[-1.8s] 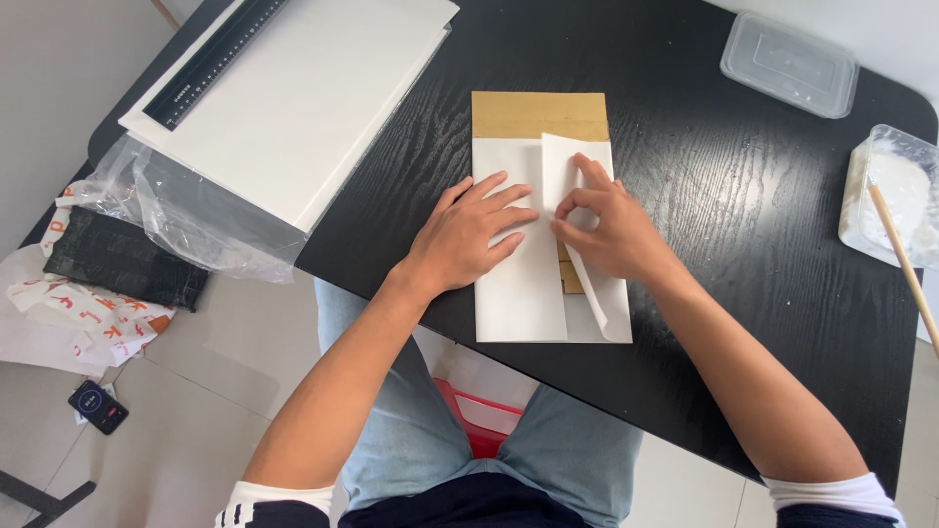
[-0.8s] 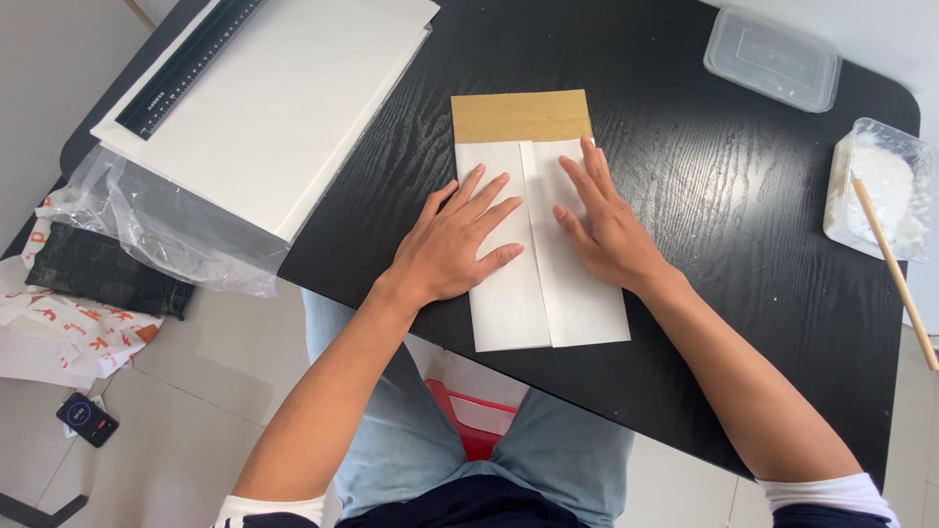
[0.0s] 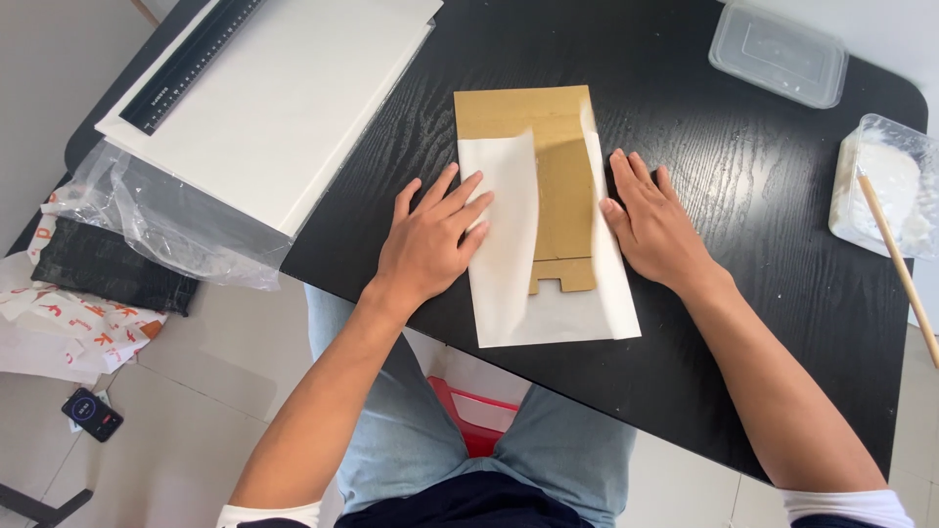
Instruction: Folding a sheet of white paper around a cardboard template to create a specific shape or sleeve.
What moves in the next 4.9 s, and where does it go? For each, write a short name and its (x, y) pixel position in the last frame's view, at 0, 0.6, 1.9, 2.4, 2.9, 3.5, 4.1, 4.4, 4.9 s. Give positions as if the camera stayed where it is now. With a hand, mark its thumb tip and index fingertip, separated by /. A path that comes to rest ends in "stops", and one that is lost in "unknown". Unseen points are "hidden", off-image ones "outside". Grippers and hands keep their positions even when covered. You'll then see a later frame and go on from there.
white paper sheet: (522, 239) (545, 239) stops
brown cardboard template: (540, 129) (526, 115) stops
left hand: (486, 225)/(490, 197) (503, 248)/(514, 210) (475, 202)/(469, 169) (495, 223)/(498, 194) (497, 227)/(517, 208) (498, 226)/(519, 208) (510, 224)/(516, 190) (514, 223)/(536, 188) (518, 227)/(534, 193)
right hand: (605, 199)/(610, 156) (577, 212)/(592, 158) (601, 194)/(614, 148) (584, 192)/(601, 151) (577, 189)/(596, 151) (561, 195)/(581, 151) (560, 194)/(581, 150) (561, 195)/(583, 150) (599, 200)/(607, 156)

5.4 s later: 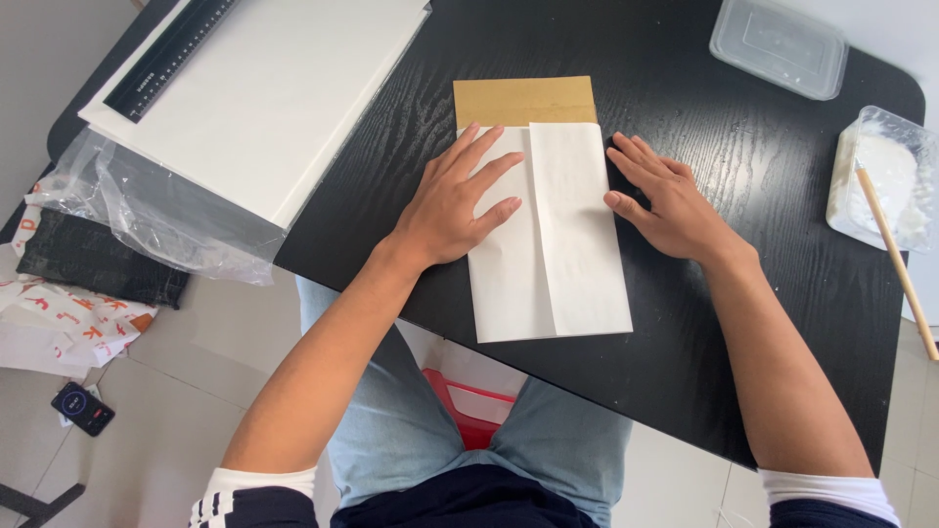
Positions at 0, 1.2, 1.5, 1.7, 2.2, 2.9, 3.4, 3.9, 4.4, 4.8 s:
white paper sheet: (541, 230) (523, 231) (532, 235) (523, 231) (555, 306) (524, 293) stops
brown cardboard template: (524, 101) (524, 101) (524, 101) (524, 101) (524, 101) (524, 101) (515, 156) (524, 160) (529, 166) (529, 167)
left hand: (519, 201)/(522, 160) (479, 156)/(485, 128) (445, 134)/(457, 114) (431, 174)/(458, 162) (540, 292)/(551, 257) (439, 216)/(442, 188) stops
right hand: (602, 197)/(607, 150) (581, 298)/(574, 275) (619, 261)/(649, 236) (565, 292)/(560, 273) (597, 230)/(568, 195) (607, 223)/(604, 193) (597, 229)/(593, 196) stops

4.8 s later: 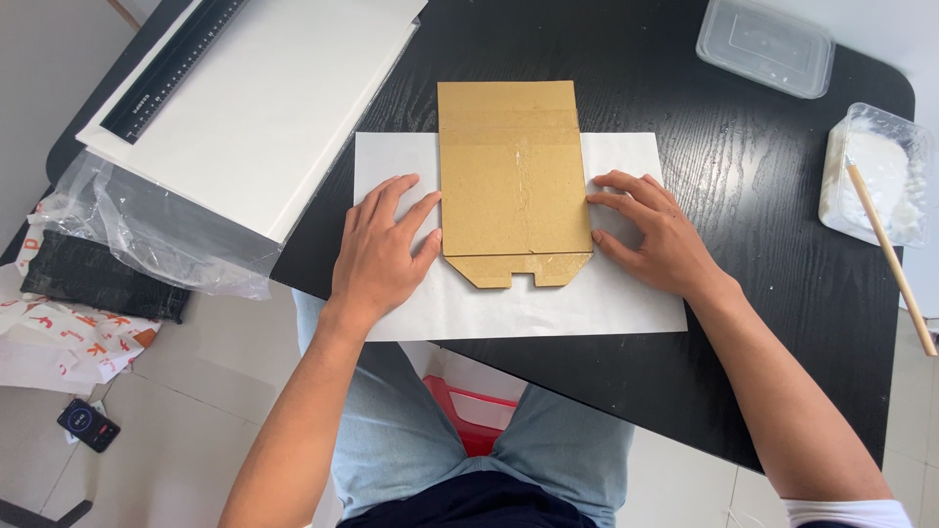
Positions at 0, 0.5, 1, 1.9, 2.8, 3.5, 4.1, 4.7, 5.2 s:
left hand: (438, 231)/(437, 200) (438, 231)/(437, 200) (439, 230)/(438, 200) (431, 235)/(426, 202) (437, 236)/(438, 201) (437, 235)/(439, 200) (430, 232)/(427, 195) (401, 224)/(381, 180) (394, 227)/(377, 182)

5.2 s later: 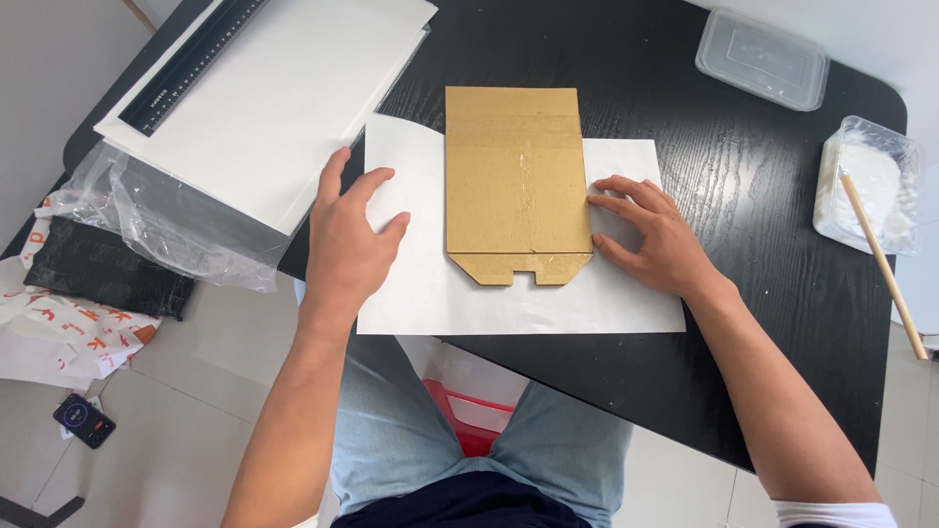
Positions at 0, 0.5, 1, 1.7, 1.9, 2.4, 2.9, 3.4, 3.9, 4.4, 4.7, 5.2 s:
white paper sheet: (519, 301) (533, 301) (527, 267) (513, 247) (510, 245) (511, 245) (508, 242) (508, 231) stops
brown cardboard template: (516, 180) (527, 173) (546, 163) (535, 156) (529, 157) (527, 156) (525, 153) (487, 109) stops
left hand: (399, 220)/(384, 177) (523, 193)/(488, 186) (531, 224)/(519, 188) (482, 234)/(502, 216) (476, 240)/(499, 216) (482, 245)/(497, 216) (487, 249)/(499, 216) (488, 251)/(499, 216) (487, 250)/(507, 220) (488, 250)/(504, 222) (487, 249)/(504, 221) (431, 219)/(439, 202)
right hand: (590, 238)/(585, 199) (592, 238)/(586, 199) (593, 239)/(586, 199) (585, 236)/(576, 197) (584, 226)/(581, 180) (631, 204)/(687, 112) (565, 201)/(570, 199) (513, 208)/(515, 203) (522, 213)/(510, 176) (526, 190)/(497, 155) (546, 195)/(528, 147) (578, 206)/(577, 162)

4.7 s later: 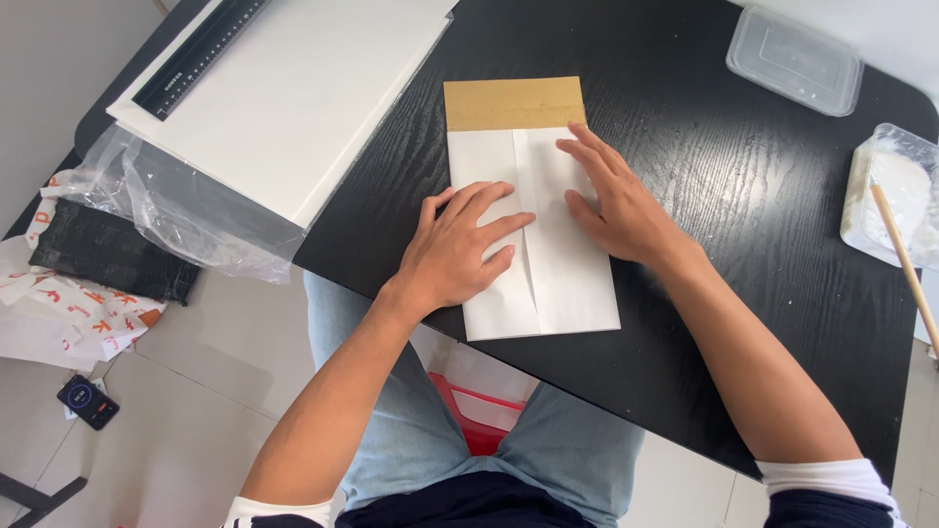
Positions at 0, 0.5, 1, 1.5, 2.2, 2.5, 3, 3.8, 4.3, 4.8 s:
left hand: (510, 250)/(527, 221) (454, 218)/(461, 199) (479, 235)/(480, 217) (479, 229)/(484, 212) (478, 229)/(486, 212) (478, 240)/(488, 221) (468, 227)/(470, 203) (475, 234)/(484, 213) (491, 357)/(498, 316) (481, 342)/(491, 285)
right hand: (572, 197)/(556, 146) (604, 208)/(605, 162) (583, 218)/(579, 172) (563, 217)/(553, 179) (549, 216)/(536, 177) (549, 216)/(538, 175) (597, 191)/(598, 143) (560, 214)/(555, 171) stops

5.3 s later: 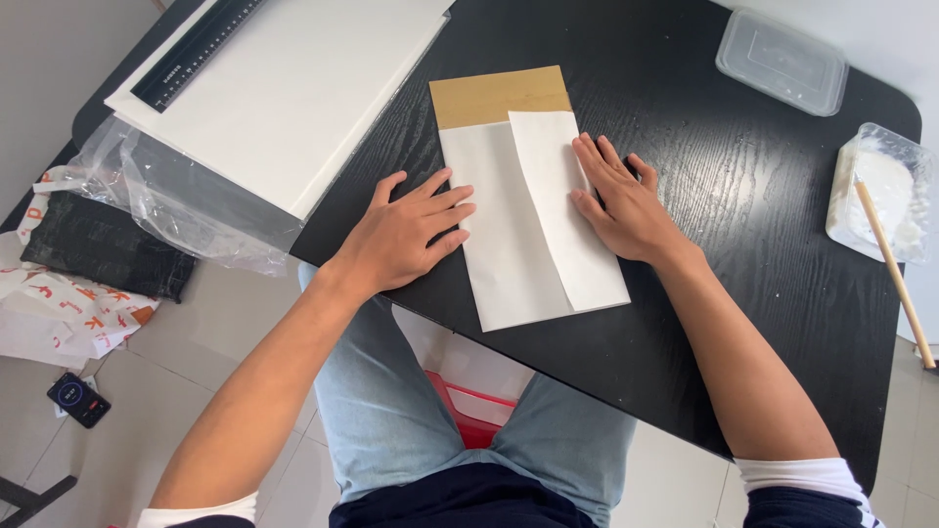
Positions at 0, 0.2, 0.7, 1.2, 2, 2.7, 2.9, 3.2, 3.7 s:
left hand: (467, 236)/(471, 212) (465, 228)/(472, 211) (472, 217)/(486, 199) (453, 212)/(459, 196) (470, 218)/(474, 197) (482, 222)/(490, 194) stops
right hand: (576, 192)/(573, 143) (570, 196)/(569, 147) (570, 192)/(569, 148) (604, 180)/(588, 151) (581, 187)/(580, 152) (581, 182)/(579, 145) (582, 183)/(580, 147) (572, 189)/(575, 146) (568, 188)/(576, 142)

